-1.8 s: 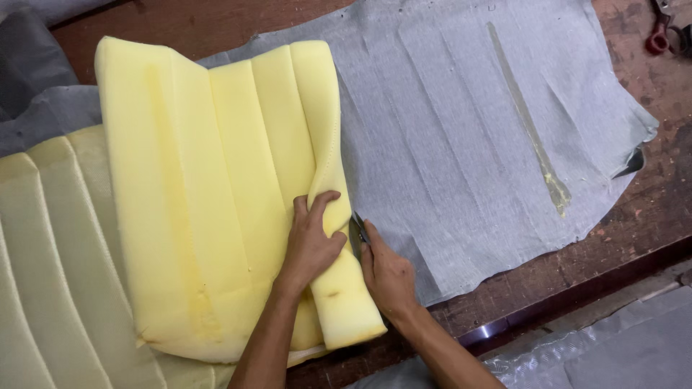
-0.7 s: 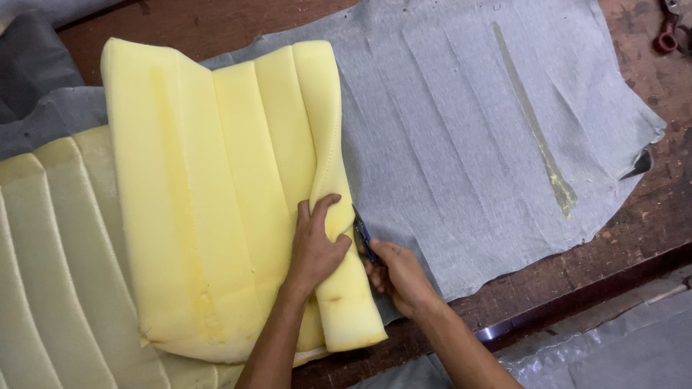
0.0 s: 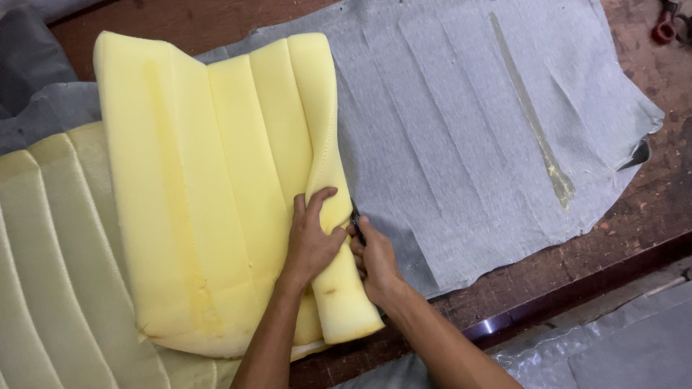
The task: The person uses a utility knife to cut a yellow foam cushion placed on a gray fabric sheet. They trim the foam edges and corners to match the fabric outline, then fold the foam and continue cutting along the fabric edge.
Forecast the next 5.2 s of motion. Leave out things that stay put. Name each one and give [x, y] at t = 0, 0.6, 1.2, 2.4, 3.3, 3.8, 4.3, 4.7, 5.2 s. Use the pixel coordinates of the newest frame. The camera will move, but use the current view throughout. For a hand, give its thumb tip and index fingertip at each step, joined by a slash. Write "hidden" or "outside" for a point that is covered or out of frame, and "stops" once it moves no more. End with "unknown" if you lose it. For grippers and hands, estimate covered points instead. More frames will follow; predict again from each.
yellow ribbed foam cushion: [227, 198] [228, 199] [230, 199] [234, 199] [242, 203] [238, 204] [235, 202] [235, 204] [241, 200]
dark blue thread snips: [358, 226] [358, 226] [359, 226] [359, 214] [366, 221] [379, 226] [353, 204] [351, 199] [352, 197]
left hand: [341, 228]/[332, 189] [335, 230]/[331, 190] [329, 231]/[329, 190] [322, 234]/[326, 192] [334, 223]/[331, 186] [337, 196]/[326, 177] [328, 198]/[318, 183] [328, 200]/[316, 184] [325, 200]/[313, 187]
right hand: [364, 220]/[349, 233] [364, 221]/[351, 233] [365, 224]/[354, 234] [366, 211]/[352, 223] [376, 218]/[355, 229] [384, 235]/[364, 238] [361, 205]/[348, 218] [357, 196]/[344, 205] [356, 190]/[344, 198]

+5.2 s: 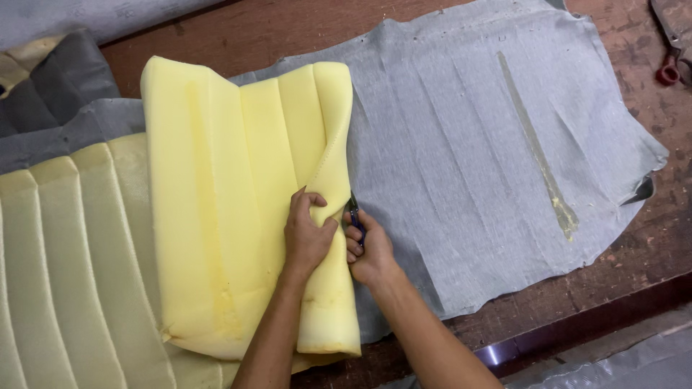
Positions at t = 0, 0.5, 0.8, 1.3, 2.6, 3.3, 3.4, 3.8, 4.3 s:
yellow ribbed foam cushion: [251, 214] [264, 232] [262, 226] [261, 238] [257, 239] stops
dark blue thread snips: [356, 218] [373, 252] [388, 253] [389, 256] [368, 217] [357, 221] stops
left hand: [330, 219]/[320, 206] [336, 238]/[327, 222] [361, 223]/[350, 203] [345, 215]/[342, 202] [345, 211]/[339, 203] [341, 210]/[334, 204] stops
right hand: [360, 212]/[348, 218] [384, 248]/[364, 256] [392, 256]/[375, 258] [391, 262]/[381, 269] [363, 221]/[372, 199] [356, 224]/[360, 207] stops

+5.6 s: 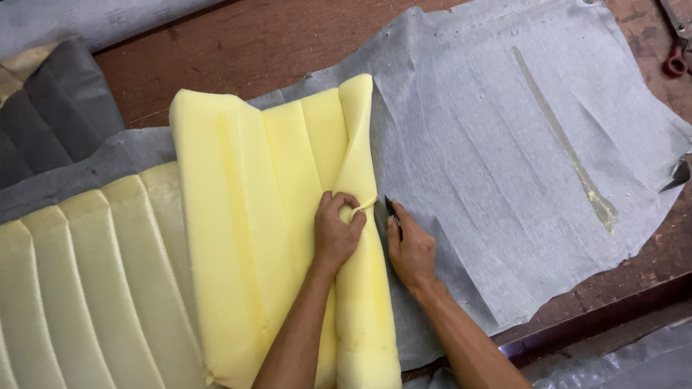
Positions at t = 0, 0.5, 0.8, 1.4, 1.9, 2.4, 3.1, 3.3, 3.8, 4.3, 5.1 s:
dark blue thread snips: [393, 214] [387, 215] [387, 208] [385, 209] [388, 211] [387, 211] [388, 207] [405, 206] [407, 213] [393, 210] [377, 196]
left hand: [359, 211]/[354, 205] [363, 210]/[358, 206] [364, 211]/[359, 206] [363, 210]/[358, 206] [361, 209]/[355, 205] [362, 209]/[356, 205] [363, 211]/[357, 207] [363, 213]/[356, 208] [385, 205]/[369, 189] [367, 195]/[366, 182] [367, 194]/[363, 185]
right hand: [390, 219]/[395, 202] [385, 223]/[392, 203] [384, 214]/[391, 194] [383, 214]/[389, 196] [385, 218]/[391, 199] [384, 219]/[392, 198] [389, 210]/[394, 194] [403, 208]/[408, 192] [402, 216]/[412, 198] [386, 216]/[398, 194] [375, 202]/[381, 184]

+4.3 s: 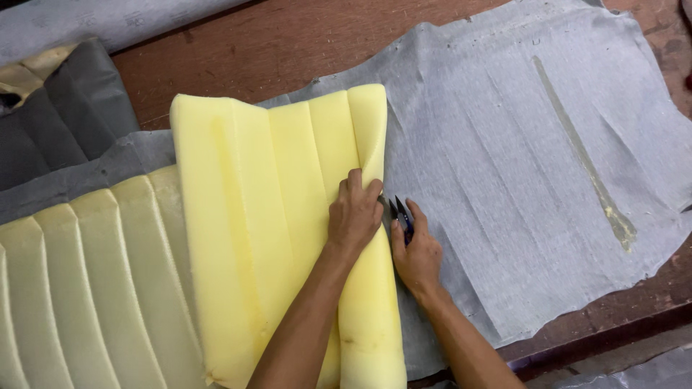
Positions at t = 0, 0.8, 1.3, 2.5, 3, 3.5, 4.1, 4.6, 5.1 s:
dark blue thread snips: [403, 218] [388, 204] [394, 212] [391, 221] [407, 246] [443, 193] [407, 156] [390, 162] [405, 151]
left hand: [377, 202]/[377, 189] [377, 201]/[373, 192] [383, 188]/[372, 146] [351, 182]/[354, 132] [372, 137]/[371, 117] [370, 140]/[362, 131] [354, 151]/[361, 150] [353, 175]/[356, 175] [358, 199]/[377, 192]
right hand: [395, 224]/[409, 203] [385, 210]/[392, 192] [390, 227]/[401, 198] [398, 229]/[394, 225] [415, 263]/[415, 254] [451, 204]/[450, 195] [398, 160]/[407, 160] [384, 165]/[382, 149] [394, 151]/[395, 149]

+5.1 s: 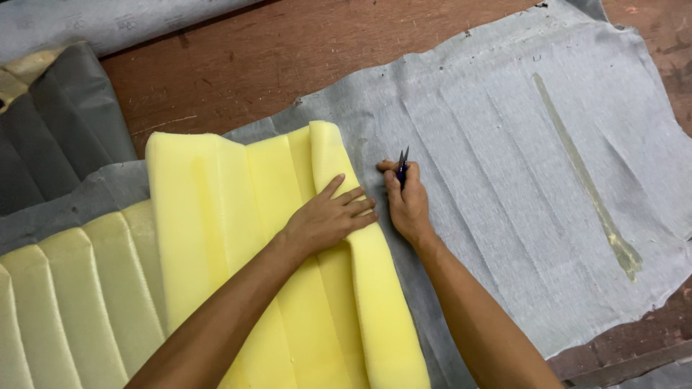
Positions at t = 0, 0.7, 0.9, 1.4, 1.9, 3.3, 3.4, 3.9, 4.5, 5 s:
yellow ribbed foam cushion: [276, 281] [267, 284] [266, 282] [269, 272] [270, 268] [275, 276] [277, 275] stops
dark blue thread snips: [402, 171] [399, 173] [417, 200] [399, 226] [388, 239] [374, 232] [375, 231] [377, 230] [384, 233] [385, 239]
left hand: [353, 222]/[373, 214] [348, 222]/[357, 219] [360, 212]/[372, 203] [359, 251]/[375, 230] [361, 230]/[362, 214] [365, 229]/[364, 212] [361, 226]/[369, 206] [363, 229]/[367, 212] [360, 230]/[364, 208] [370, 234]/[361, 218]
right hand: [390, 172]/[391, 168] [389, 173]/[389, 171] [402, 201]/[398, 202] [406, 238]/[402, 228] [386, 254]/[396, 224] [380, 255]/[385, 228] [381, 255]/[385, 229] [381, 252]/[386, 225] [403, 237]/[391, 238] [399, 248]/[384, 258]

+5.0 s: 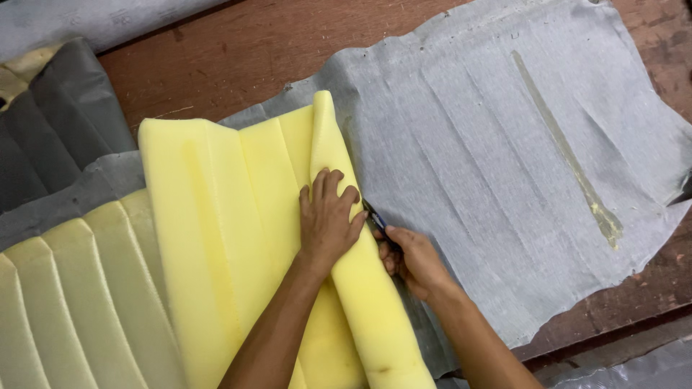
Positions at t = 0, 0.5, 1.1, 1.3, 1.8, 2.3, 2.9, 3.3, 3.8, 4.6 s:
dark blue thread snips: [376, 220] [379, 222] [374, 219] [373, 216] [368, 210] [368, 211] [371, 211] [368, 208] [368, 208] [368, 202]
left hand: [361, 216]/[352, 200] [352, 210]/[352, 187] [349, 209]/[350, 188] [351, 211]/[349, 188] [354, 209]/[348, 197] [350, 208]/[345, 201] [347, 206]/[342, 198] stops
right hand: [390, 228]/[376, 238] [393, 229]/[375, 237] [386, 225]/[367, 235] [382, 221]/[367, 230] [378, 212]/[366, 220] [379, 214]/[363, 219] [383, 218]/[367, 221] [380, 213]/[365, 219] [380, 210]/[367, 216] [377, 204]/[363, 209]

